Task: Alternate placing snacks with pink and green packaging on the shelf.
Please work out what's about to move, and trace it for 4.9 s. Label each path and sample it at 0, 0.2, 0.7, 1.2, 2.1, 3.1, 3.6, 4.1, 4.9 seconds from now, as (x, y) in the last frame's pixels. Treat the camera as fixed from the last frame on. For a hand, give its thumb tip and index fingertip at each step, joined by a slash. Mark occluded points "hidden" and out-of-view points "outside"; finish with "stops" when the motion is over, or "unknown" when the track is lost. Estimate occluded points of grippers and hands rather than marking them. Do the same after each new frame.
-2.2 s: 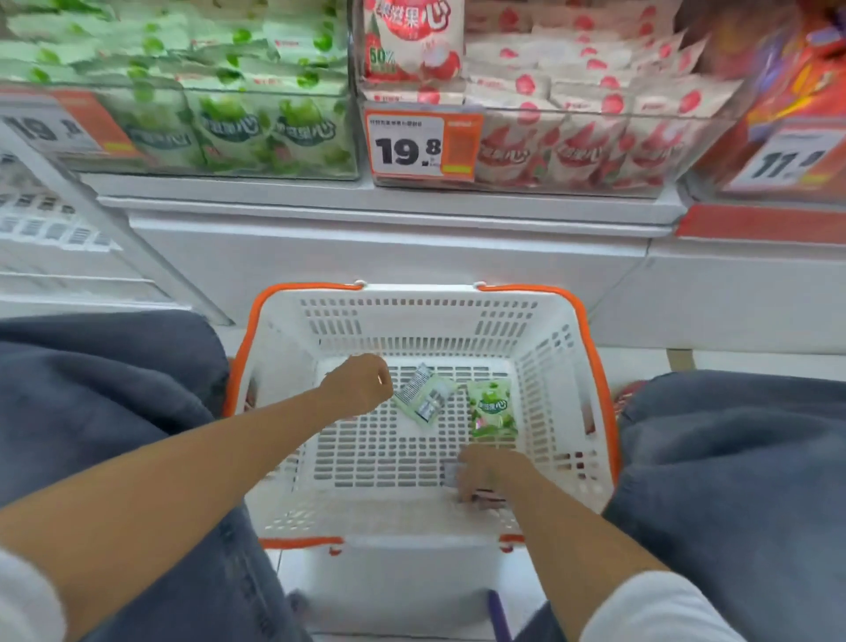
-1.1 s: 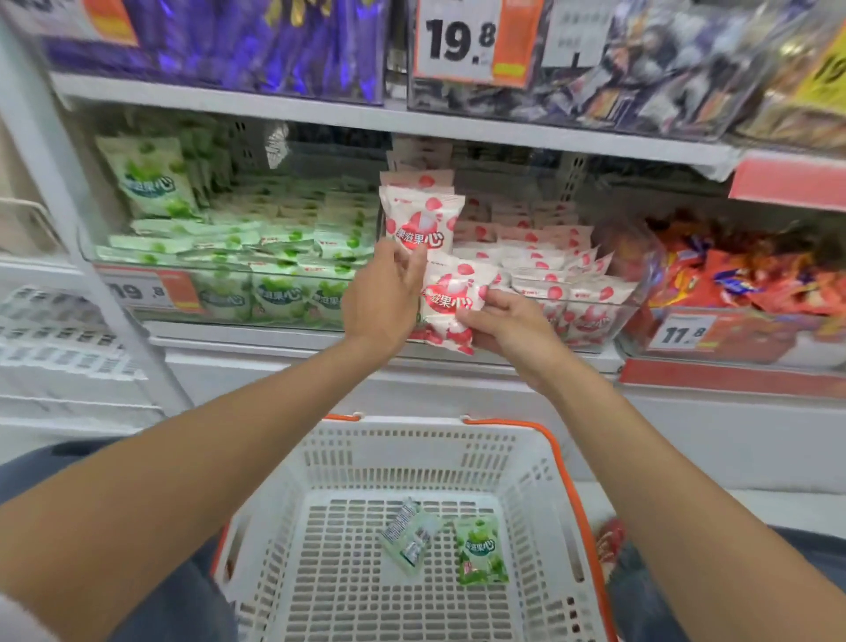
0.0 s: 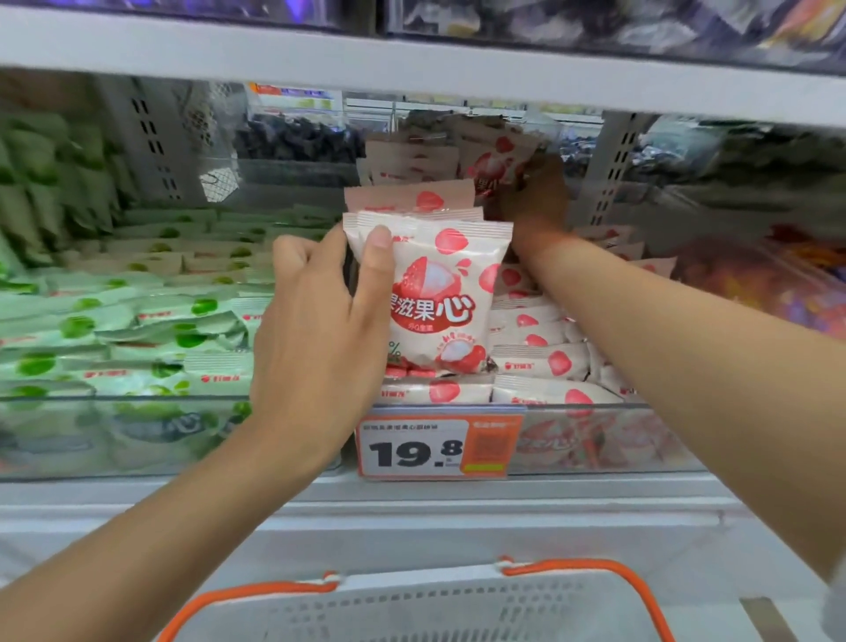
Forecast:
pink lychee candy packet: (496, 164) (494, 161) (489, 160) (500, 173) (495, 176) (493, 183) (508, 181) stops
left hand: (373, 233)/(379, 283) (374, 234)/(379, 284) (372, 234)/(378, 284) (367, 230)/(375, 274) (372, 236)/(378, 283) (370, 231)/(371, 253) (446, 582)/(426, 617) outside (472, 616)/(477, 637)
right hand: (509, 185)/(522, 168) (506, 186)/(511, 170) (508, 194)/(502, 165) (507, 191)/(514, 189) (519, 169)/(513, 167) (510, 211)/(521, 181) (544, 575)/(538, 574) outside outside

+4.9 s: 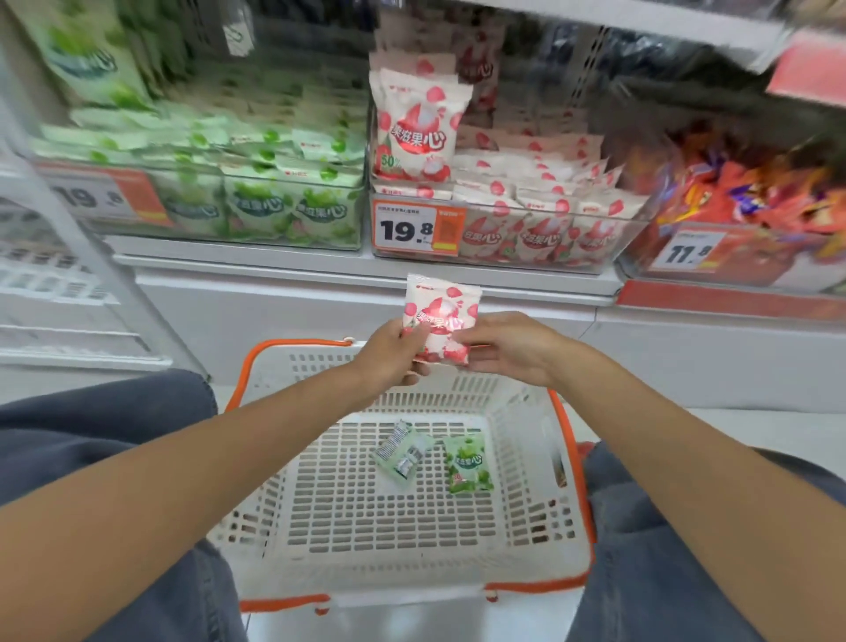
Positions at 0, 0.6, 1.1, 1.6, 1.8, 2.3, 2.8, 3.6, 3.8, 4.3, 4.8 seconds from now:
pink lychee candy packet: (440, 319) (516, 175) (488, 62) (477, 63) (478, 60) (476, 65) (483, 61) stops
green apple candy packet: (468, 463) (468, 463) (468, 463) (468, 463) (468, 463) (468, 463) (468, 463) (460, 466) (455, 472) (407, 361) (236, 164)
left hand: (430, 321)/(433, 340) (414, 191)/(401, 207) (391, 97)/(375, 101) (392, 104)/(380, 107) (392, 104)/(379, 106) (390, 104)/(379, 108) (382, 106)/(368, 120) (386, 395)/(378, 418) (378, 407)/(369, 428) (394, 333)/(373, 366) (138, 103)/(155, 168)
right hand: (452, 341)/(448, 338) (527, 213)/(526, 209) (496, 84)/(493, 89) (470, 80)/(474, 89) (465, 86)/(482, 85) (468, 89)/(478, 83) (495, 105)/(502, 89) (472, 459)/(471, 467) (467, 472)/(478, 471) (405, 372)/(410, 362) (210, 162)/(233, 161)

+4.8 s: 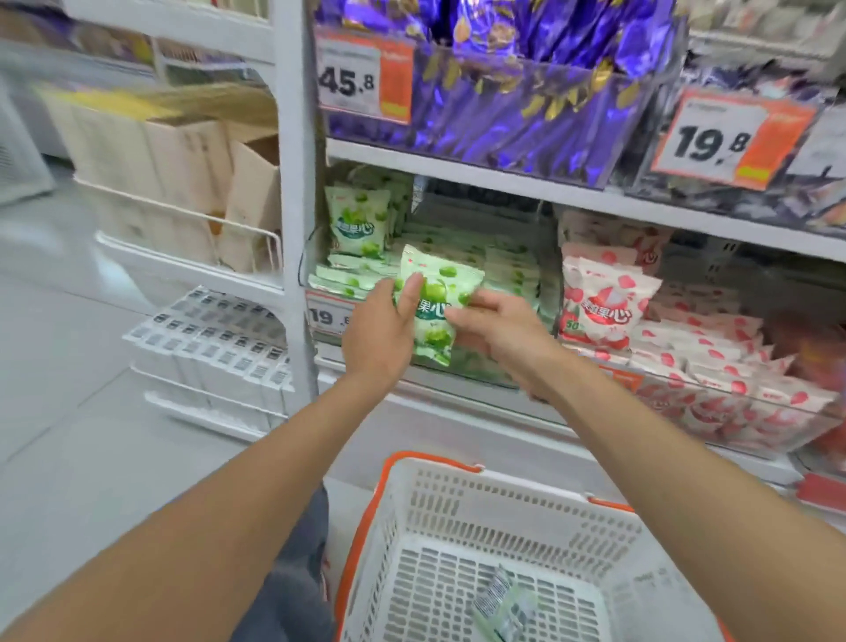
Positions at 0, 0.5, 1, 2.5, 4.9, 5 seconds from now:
green apple candy packet: (435, 304) (345, 228) (347, 230) hidden hidden hidden
green apple candy packet: (504, 605) hidden hidden (502, 567) (354, 233) (355, 234)
left hand: (416, 273)/(404, 313) (317, 275)/(315, 291) (340, 282)/(335, 296) (486, 514)/(463, 534) (363, 263)/(350, 211) (362, 263)/(349, 212)
right hand: (446, 314)/(452, 311) (367, 234)/(370, 229) (367, 234)/(392, 217) (522, 554)/(523, 567) unknown

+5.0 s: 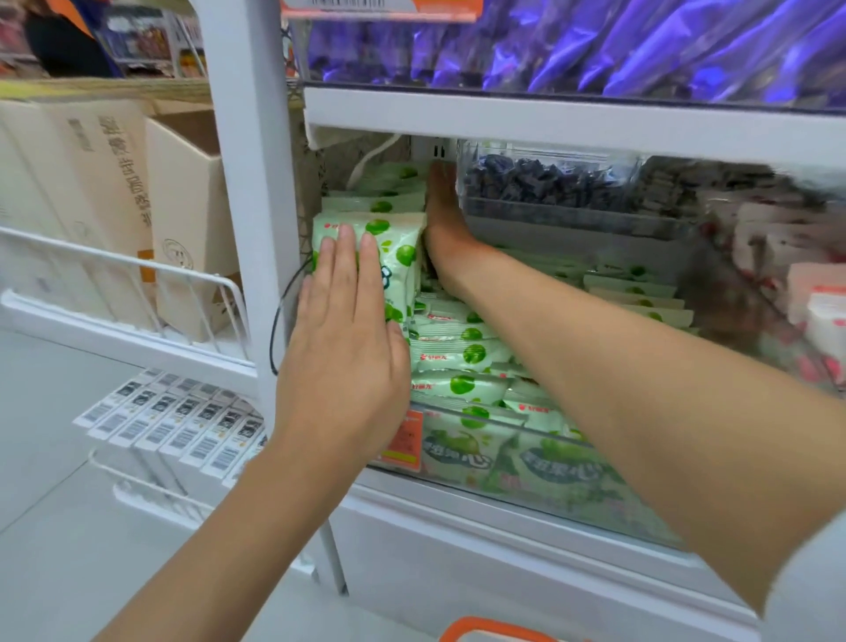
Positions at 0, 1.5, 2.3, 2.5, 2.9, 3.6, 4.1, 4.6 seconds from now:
green apple candy packet: (373, 265) (329, 268) stops
left hand: (386, 319)/(358, 228) outside/(836, 310) outside/(840, 308) outside/(840, 283) outside/(811, 276) outside/(810, 240) outside/(793, 223) outside/(811, 310)
right hand: (431, 168)/(441, 168) outside outside/(808, 294) outside/(804, 292) (825, 306)/(810, 289) outside outside outside

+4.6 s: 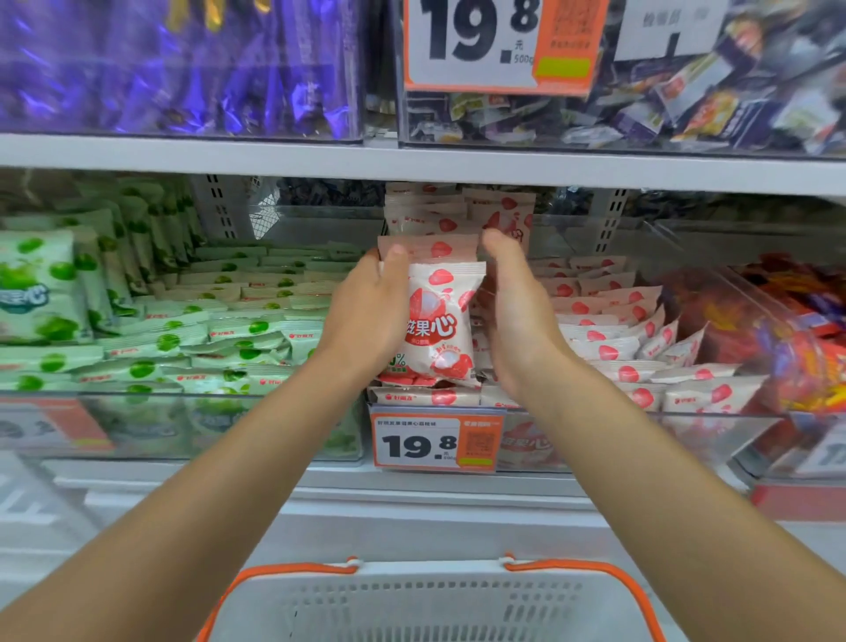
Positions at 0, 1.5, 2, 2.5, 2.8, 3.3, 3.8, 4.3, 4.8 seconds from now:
left hand: (394, 237)/(408, 271) (416, 259)/(375, 231) (425, 239)/(395, 215) (397, 191)/(426, 240) (401, 189)/(439, 226) (386, 198)/(399, 240) (396, 206)/(409, 240) (363, 210)/(381, 249) (385, 237)/(401, 266)
right hand: (480, 242)/(443, 270) (475, 250)/(454, 276) (454, 244)/(450, 266) (495, 200)/(450, 240) (485, 202)/(444, 245) (481, 230)/(457, 257) (483, 221)/(448, 256) (488, 238)/(471, 275) (477, 243)/(456, 270)

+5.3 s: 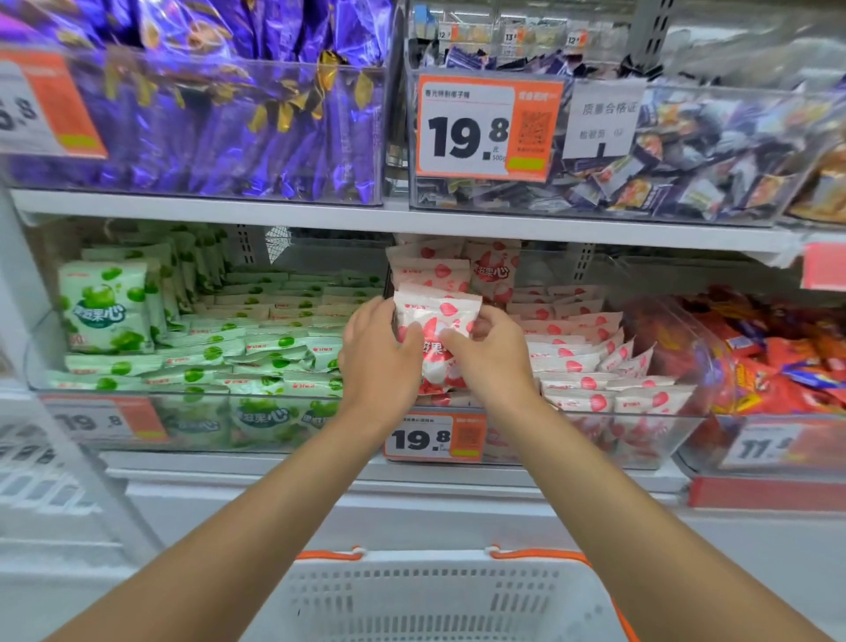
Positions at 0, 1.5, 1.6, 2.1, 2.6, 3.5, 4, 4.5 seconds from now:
left hand: (412, 323)/(408, 338) (411, 290)/(364, 265) (411, 289)/(369, 265) (407, 292)/(368, 266) (404, 298)/(387, 284) (410, 238)/(429, 281) (390, 255)/(402, 266) (413, 309)/(390, 274)
right hand: (444, 332)/(453, 318) (496, 290)/(495, 286) (498, 288)/(504, 287) (480, 281)/(496, 263) (457, 262)/(426, 288) (480, 253)/(441, 278) (483, 261)/(453, 287) (443, 324)/(455, 283)

